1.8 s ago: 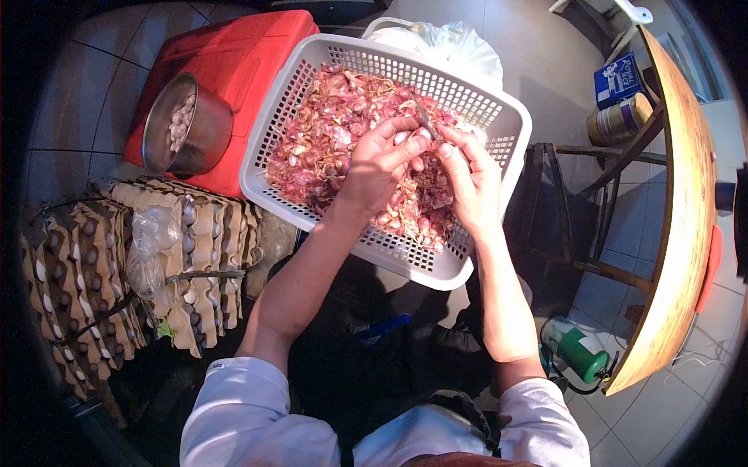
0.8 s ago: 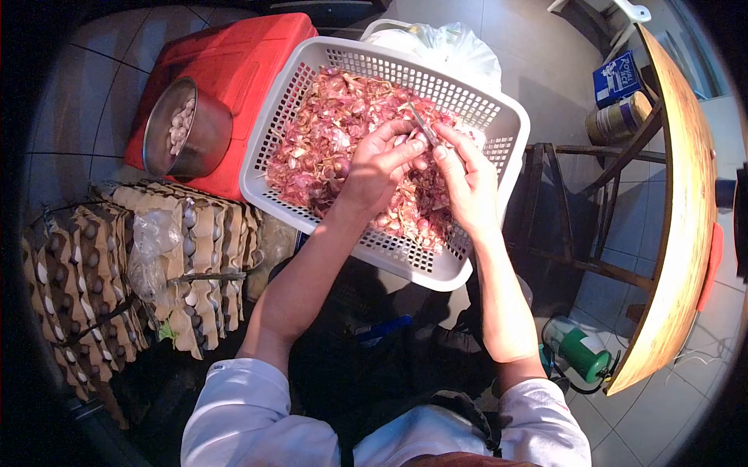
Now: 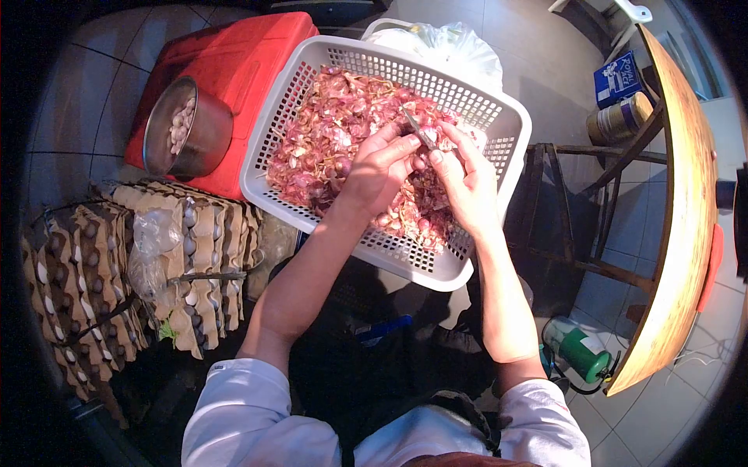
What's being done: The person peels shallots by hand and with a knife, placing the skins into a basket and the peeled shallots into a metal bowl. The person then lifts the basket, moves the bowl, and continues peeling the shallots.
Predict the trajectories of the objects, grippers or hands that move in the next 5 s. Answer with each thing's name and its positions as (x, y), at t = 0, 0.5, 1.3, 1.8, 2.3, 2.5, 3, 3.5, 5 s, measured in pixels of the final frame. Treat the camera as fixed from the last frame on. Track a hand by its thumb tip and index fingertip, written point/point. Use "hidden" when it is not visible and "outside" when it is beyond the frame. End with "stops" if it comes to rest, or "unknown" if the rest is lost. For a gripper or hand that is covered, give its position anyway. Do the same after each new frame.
small paring knife: (420, 131) (441, 127) (423, 133) (427, 125) (427, 127) (443, 126) (420, 132) (441, 126) (452, 127)
left hand: (411, 138)/(423, 120) (412, 136)/(427, 124) (411, 135)/(426, 127) (423, 139)/(431, 131) (425, 140)/(431, 132) (426, 142)/(432, 129) (424, 142)/(429, 126) (423, 143)/(427, 126) (424, 136)/(428, 124)
right hand: (434, 155)/(440, 130) (450, 147)/(442, 135) (435, 155)/(440, 126) (443, 151)/(441, 130) (441, 151)/(440, 132) (452, 146)/(448, 128) (434, 156)/(439, 127) (449, 145)/(446, 130) (455, 141)/(455, 118)

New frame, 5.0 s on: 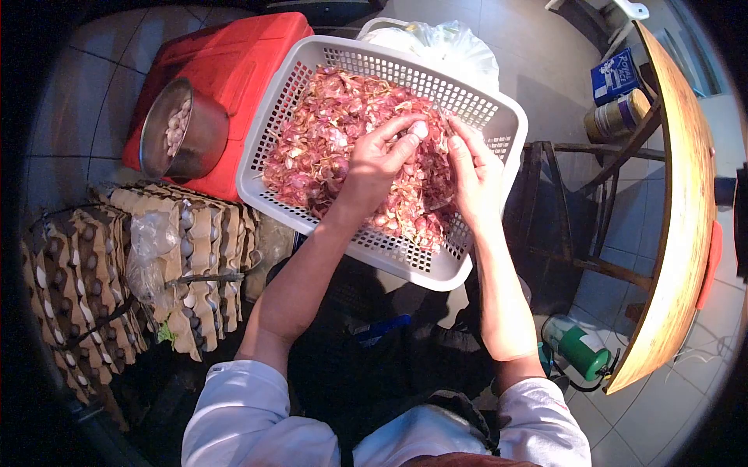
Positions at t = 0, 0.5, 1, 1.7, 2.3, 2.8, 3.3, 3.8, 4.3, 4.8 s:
small paring knife: (448, 126) (423, 124) (426, 120) (442, 125) (436, 130) (439, 123) (444, 126) (435, 128) (426, 131) (421, 127)
small pale pink shallot: (420, 130) (420, 136) (425, 138) (434, 140) (430, 149) (425, 148) (436, 148) (438, 144) (420, 135) (419, 140)
left hand: (420, 135)/(424, 123) (421, 139)/(429, 135) (423, 147)/(426, 133) (421, 145)/(425, 134) (419, 149)/(414, 147) (423, 147)/(424, 148) (422, 141)/(424, 135) (431, 149)/(437, 139) (416, 136)/(419, 132) (419, 138)/(419, 133)
right hand: (451, 140)/(451, 117) (435, 149)/(439, 127) (439, 146)/(438, 129) (445, 140)/(448, 126) (432, 150)/(439, 128) (442, 152)/(442, 126) (434, 150)/(446, 123) (440, 145)/(457, 119) (437, 150)/(444, 127) (436, 151)/(436, 129)

